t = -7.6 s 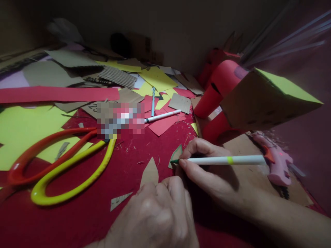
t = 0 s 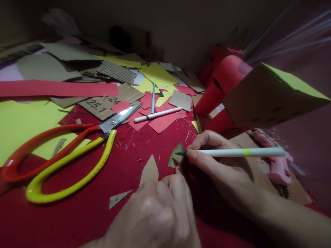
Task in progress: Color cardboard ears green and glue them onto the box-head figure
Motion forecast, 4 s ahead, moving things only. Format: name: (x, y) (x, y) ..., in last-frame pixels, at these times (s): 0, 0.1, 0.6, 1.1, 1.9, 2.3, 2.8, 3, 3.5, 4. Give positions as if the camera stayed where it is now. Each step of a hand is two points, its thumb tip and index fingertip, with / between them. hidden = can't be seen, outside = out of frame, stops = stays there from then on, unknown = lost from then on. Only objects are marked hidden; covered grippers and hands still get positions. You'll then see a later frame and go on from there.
white dual-tip marker with green and yellow tips: (226, 153) (226, 151) (230, 149) (229, 146) (240, 156) (306, 156) (239, 155) (236, 156) (237, 148) (235, 147)
white marker cap: (267, 152) (269, 154) (271, 153) (267, 145) (276, 171) outside (272, 170) (268, 170) (272, 157) (270, 151)
left hand: (169, 197)/(174, 193) (171, 197)/(176, 189) (183, 205)/(192, 198) (191, 232)/(205, 227) (186, 140)/(177, 150) (174, 85)/(168, 91) (160, 96)/(160, 91) (169, 97)/(163, 95) (176, 106)/(167, 118) (175, 113)/(164, 123)
right hand: (188, 152)/(194, 156) (190, 149)/(195, 153) (193, 146)/(196, 151) (194, 145)/(199, 145) (211, 146)/(210, 151) (255, 140)/(255, 152) (211, 147)/(209, 150) (207, 147)/(205, 149) (208, 146)/(207, 142) (208, 146)/(207, 142)

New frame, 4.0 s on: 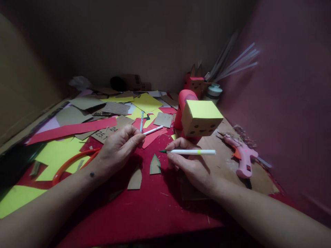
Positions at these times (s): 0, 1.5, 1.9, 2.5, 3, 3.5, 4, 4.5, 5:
white dual-tip marker with green and yellow tips: (187, 152) (187, 162) (188, 165) (187, 164) (185, 158) (161, 169) (182, 169) (193, 182) (232, 176)
white marker cap: (208, 152) (208, 164) (208, 168) (208, 167) (205, 155) (152, 153) (156, 159) (160, 188) hidden
left hand: (146, 136)/(140, 143) (145, 138)/(143, 135) (144, 139)/(143, 137) (144, 140)/(144, 137) (145, 138)/(145, 138) (153, 147)/(155, 143) (160, 155)/(159, 161) (166, 191)/(153, 207) (148, 158)/(141, 172)
right hand: (169, 154)/(169, 151) (167, 163)/(165, 162) (167, 165)/(165, 165) (167, 165)/(165, 164) (165, 163)/(165, 164) (156, 189)/(172, 194) (159, 173)/(166, 174) (169, 186)/(187, 201) (196, 161)/(201, 185)

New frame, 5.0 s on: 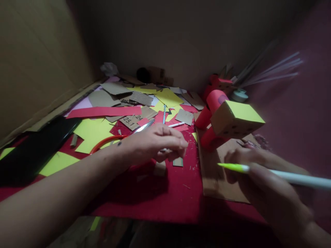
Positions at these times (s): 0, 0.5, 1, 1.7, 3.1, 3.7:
white dual-tip marker with green and yellow tips: (284, 177) (203, 161) (193, 173) (196, 171) (213, 174) (203, 172)
left hand: (188, 147)/(182, 158) (165, 149)/(163, 156) (162, 161)/(154, 167) (160, 161)/(153, 166) (160, 134)/(158, 135) unknown
right hand: (239, 158)/(241, 182) (181, 163)/(183, 169) (173, 167)/(175, 177) (175, 168)/(179, 177) (189, 172)/(184, 172) (181, 169)/(180, 170)

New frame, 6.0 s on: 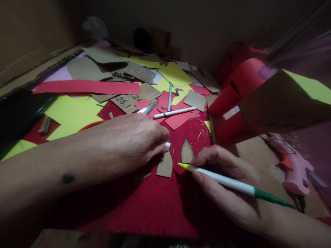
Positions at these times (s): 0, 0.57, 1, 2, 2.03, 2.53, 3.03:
white dual-tip marker with green and yellow tips: (232, 183) (240, 176) (241, 174) (247, 186) (247, 186) (257, 175) (254, 140)
white marker cap: (167, 147) (164, 138) (166, 143) (192, 172) (192, 172) (204, 171) (195, 135)
right hand: (196, 172)/(196, 173) (201, 164)/(203, 169) (202, 166)/(207, 166) (218, 188)/(209, 176) (218, 190)/(208, 178) (223, 174)/(213, 180) (219, 180)/(210, 173)

